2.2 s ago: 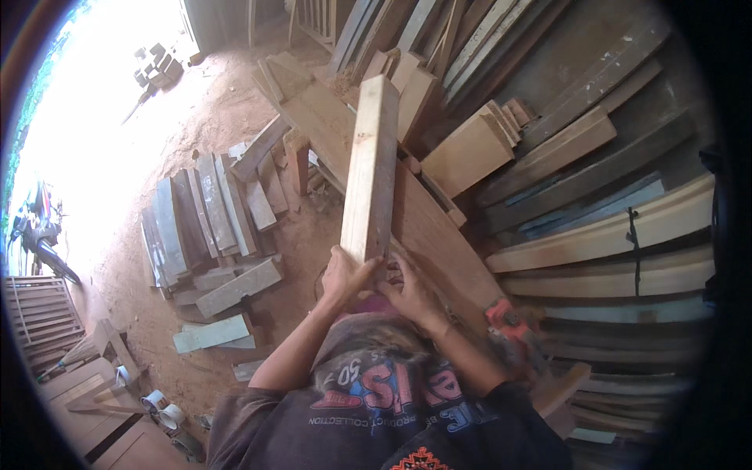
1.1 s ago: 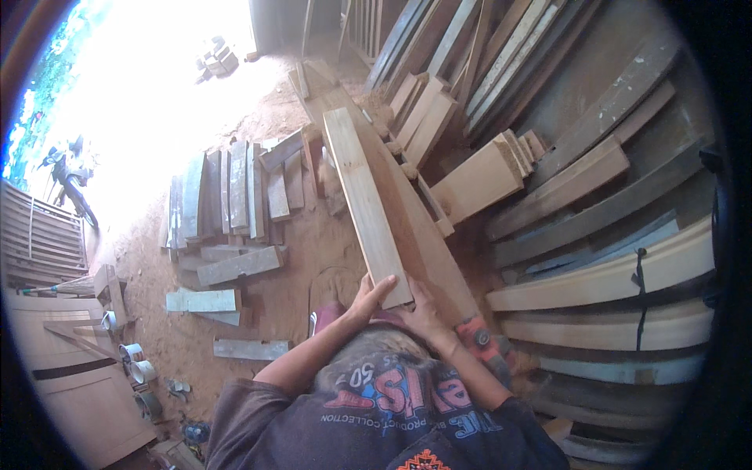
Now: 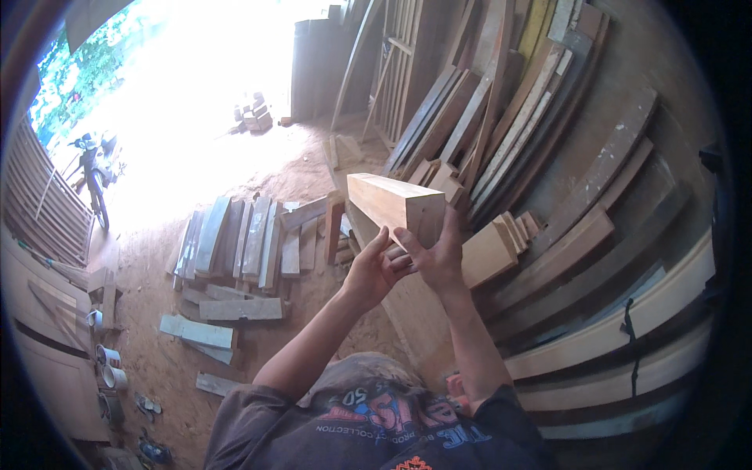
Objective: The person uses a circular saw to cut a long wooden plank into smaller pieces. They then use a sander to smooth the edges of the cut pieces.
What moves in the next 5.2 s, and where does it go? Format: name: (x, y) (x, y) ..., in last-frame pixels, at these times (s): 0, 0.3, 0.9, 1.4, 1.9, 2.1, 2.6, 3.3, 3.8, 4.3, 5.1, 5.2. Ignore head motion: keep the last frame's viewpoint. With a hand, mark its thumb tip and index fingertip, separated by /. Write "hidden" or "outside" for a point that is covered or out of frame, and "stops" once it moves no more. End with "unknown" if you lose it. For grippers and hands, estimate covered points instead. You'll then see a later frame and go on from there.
pale squared wooden beam: (391, 203) (391, 206) (380, 212) (378, 251) (368, 227) (364, 219) (368, 215) (355, 196) stops
orange electric hand planer: (458, 391) (458, 391) (458, 391) (458, 391) (463, 391) (465, 392) (469, 392) (471, 393) (412, 272) (359, 183) (355, 173) (359, 186)
left hand: (380, 227)/(409, 231) (373, 230)/(404, 235) (354, 233)/(379, 235) (387, 314)/(396, 329) (367, 319)/(368, 326) (343, 321)/(340, 323) (390, 315)/(403, 279) (378, 311)/(392, 277) (311, 332)/(294, 312) (293, 325)/(279, 318) (278, 319)/(275, 321) (270, 328)/(269, 330)
right hand: (400, 231)/(436, 199) (393, 236)/(432, 204) (371, 244)/(418, 203) (386, 340)/(412, 302) (388, 306)/(403, 269) (383, 299)/(400, 260) (476, 398)/(499, 390) (472, 408)/(473, 419) (430, 300)/(428, 319) (378, 185)/(374, 209) (370, 171)/(362, 189) (382, 198)/(374, 215)

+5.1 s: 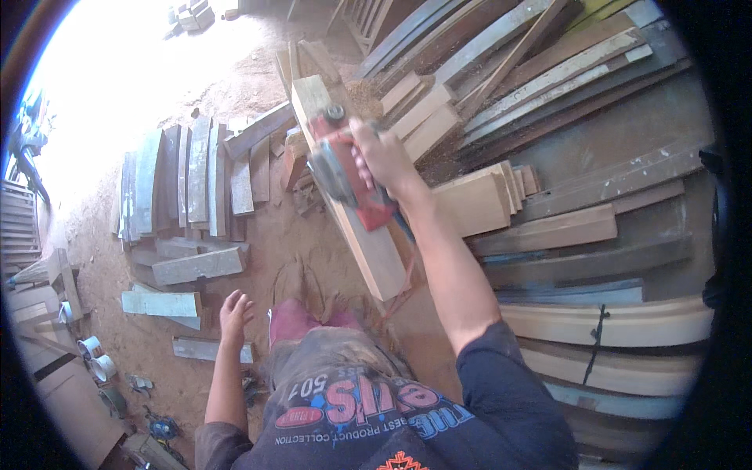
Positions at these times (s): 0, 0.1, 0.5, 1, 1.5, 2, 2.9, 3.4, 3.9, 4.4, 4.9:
pale squared wooden beam: (350, 206) (350, 206) (350, 206) (350, 206) (350, 206) (350, 206) (350, 206) (355, 194) (351, 200) (385, 164) (383, 152)
orange electric hand planer: (350, 168) (366, 215) (402, 289) (298, 86) (364, 198) (384, 228) (352, 162) (464, 345) (450, 349) (439, 335) (438, 335)
left hand: (243, 297)/(239, 293) (236, 305)/(233, 302) (272, 335)/(272, 336) (226, 283)/(228, 284) (245, 299)/(247, 301) (257, 292)/(259, 293) (260, 266)/(261, 266) (385, 297)/(351, 250) (361, 275)/(345, 253) (412, 227)/(352, 178) (423, 200)/(351, 151)
right hand: (360, 126)/(345, 150) (381, 181)/(365, 201) (426, 297)/(422, 320) (323, 59)/(323, 90) (395, 201)/(394, 230) (415, 234)/(409, 262) (380, 148)/(372, 179) (484, 337)/(466, 349) (459, 337)/(447, 348) (444, 321)/(436, 330) (442, 323)/(434, 331)

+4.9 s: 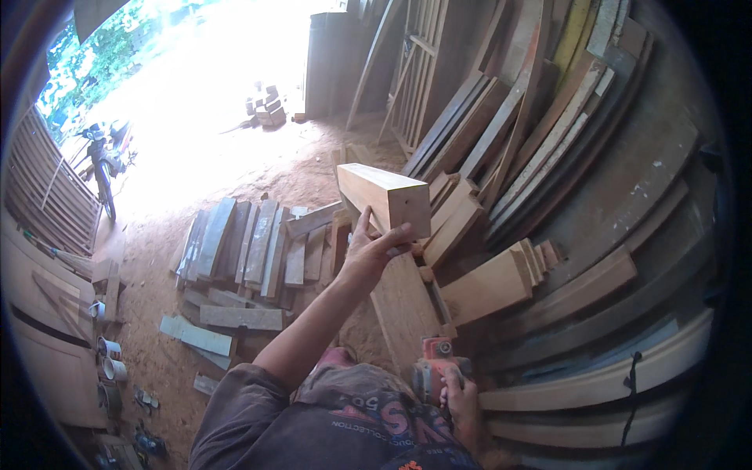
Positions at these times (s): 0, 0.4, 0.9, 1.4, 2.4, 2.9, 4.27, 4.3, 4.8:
pale squared wooden beam: (382, 200) (379, 199) (373, 202) (373, 201) (371, 252) (363, 236) (368, 244) stops
orange electric hand planer: (441, 375) (439, 375) (438, 374) (438, 374) (436, 364) (390, 279) (397, 308) (396, 295) (399, 313)
left hand: (405, 227)/(370, 210) (392, 231)/(363, 211) (380, 234)/(372, 208) (378, 231)/(370, 208) (386, 343)/(361, 303) (387, 349)/(365, 309) (384, 353)/(367, 312) stops
right hand: (449, 371)/(444, 383) (447, 372)/(440, 383) (447, 371)/(438, 384) (445, 371)/(437, 384) (452, 374)/(439, 388) (403, 253)/(395, 276) (415, 312)/(409, 334) (410, 293)/(402, 314) (413, 315)/(408, 335)

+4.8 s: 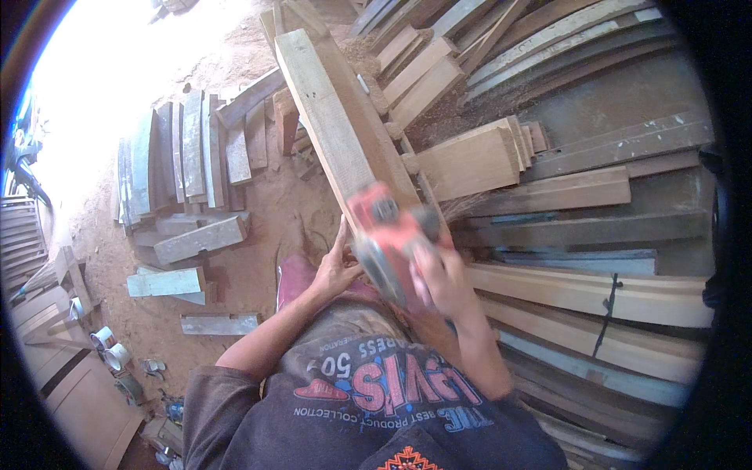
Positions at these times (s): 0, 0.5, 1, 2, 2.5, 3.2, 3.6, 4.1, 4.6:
pale squared wooden beam: (328, 129) (329, 129) (347, 176) (338, 144) (320, 148) (342, 84) (343, 81) (357, 72) (343, 80)
orange electric hand planer: (396, 244) (389, 234) (320, 99) (428, 240) (451, 311) (437, 294) stops
left hand: (366, 265)/(338, 217) (367, 269)/(343, 216) (375, 250)/(343, 212) (357, 242)/(337, 219) (335, 236)/(341, 227) (371, 165)/(341, 110) (372, 155)/(338, 106) (402, 144)/(343, 103) (366, 159)/(325, 111)
right hand: (416, 249)/(409, 271) (415, 237)/(412, 267) (336, 63)/(334, 97) (467, 235)/(444, 254) (459, 314)/(450, 323) (444, 294)/(438, 304) stops

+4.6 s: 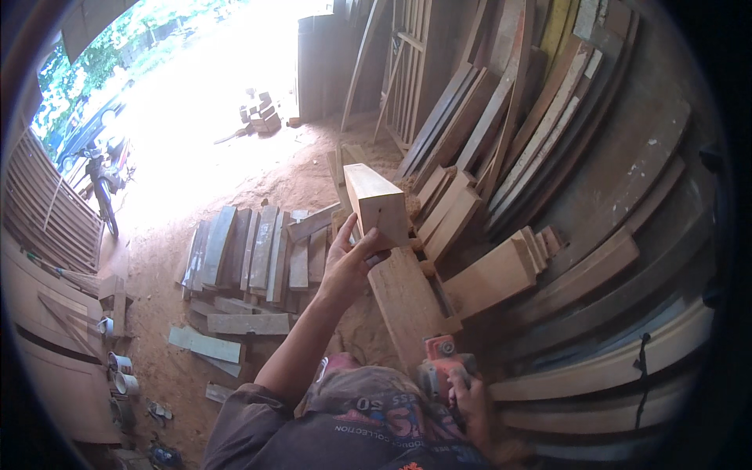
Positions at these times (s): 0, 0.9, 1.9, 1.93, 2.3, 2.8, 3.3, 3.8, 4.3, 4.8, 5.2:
pale squared wooden beam: (375, 201) (368, 228) (376, 239) (377, 234) (379, 207) (380, 208) (377, 260) (376, 254) (366, 246) (370, 253) (381, 253)
metal try square: hidden hidden hidden hidden hidden hidden hidden hidden outside outside (520, 464)
left hand: (372, 232)/(358, 215) (354, 266)/(363, 263) (360, 284)/(363, 266) (360, 278)/(361, 254) (374, 238)/(367, 212) (363, 235)/(367, 218) (370, 320)/(384, 319) (395, 314)/(368, 282) (361, 282)/(361, 275) (359, 265)/(357, 266) (354, 311)/(348, 298)
right hand: (453, 373)/(451, 384) (453, 372)/(449, 384) (452, 371)/(449, 387) (453, 370)/(449, 388) (452, 369)/(448, 387) (451, 371)/(450, 386) (406, 342)/(427, 324) (399, 347)/(411, 319) (392, 317)/(417, 296) outside outside

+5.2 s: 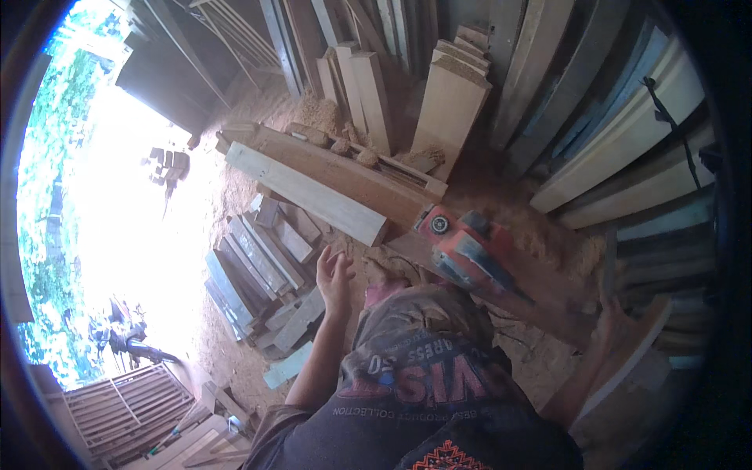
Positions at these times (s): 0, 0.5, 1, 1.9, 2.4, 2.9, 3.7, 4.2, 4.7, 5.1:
pale squared wooden beam: (305, 194) (305, 194) (310, 189) (288, 190) (282, 186) (271, 179) (248, 164) (258, 172) stops
metal try square: (609, 276) (391, 171) (315, 237) (328, 201) (316, 194) (271, 188) (257, 263) (197, 215) (224, 168) (224, 142)
left hand: (341, 254)/(331, 245) (422, 275)/(404, 234) (332, 285)/(329, 273) (335, 246)/(330, 240) (330, 245)/(324, 232) (308, 240)/(301, 228) (307, 307)/(304, 303) (247, 265)/(242, 254) (271, 218)/(267, 205) (256, 188)/(255, 180)
right hand: (603, 293)/(604, 288) (416, 224)/(429, 222) (375, 246)/(391, 210) (349, 249)/(357, 214) (340, 245)/(349, 202) (319, 236)/(327, 186) (247, 204)/(260, 154) (269, 222)/(282, 171) (287, 220)/(295, 171) (291, 209)/(292, 160)

